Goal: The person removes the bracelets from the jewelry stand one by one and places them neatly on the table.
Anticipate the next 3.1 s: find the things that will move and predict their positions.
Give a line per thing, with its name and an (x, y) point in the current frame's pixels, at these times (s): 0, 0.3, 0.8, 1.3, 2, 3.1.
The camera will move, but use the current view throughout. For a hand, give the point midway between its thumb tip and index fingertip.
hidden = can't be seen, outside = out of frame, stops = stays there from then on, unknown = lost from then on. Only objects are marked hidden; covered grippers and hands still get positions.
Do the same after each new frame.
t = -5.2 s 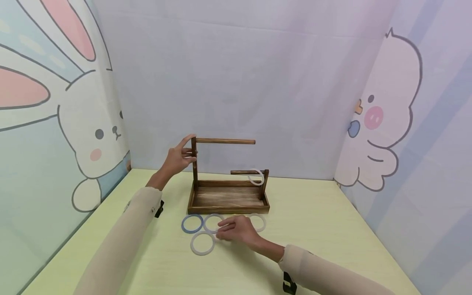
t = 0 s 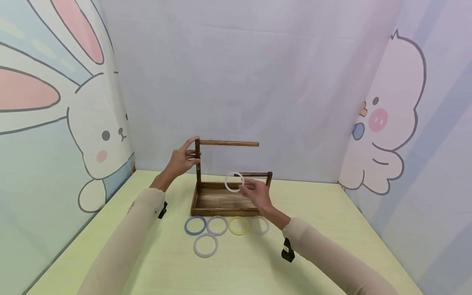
white bangle bracelet: (235, 182) (233, 186) (233, 199) (230, 214) (230, 237) (229, 243)
right hand: (240, 185) (239, 189) (239, 198) (237, 214) (237, 232) (237, 239)

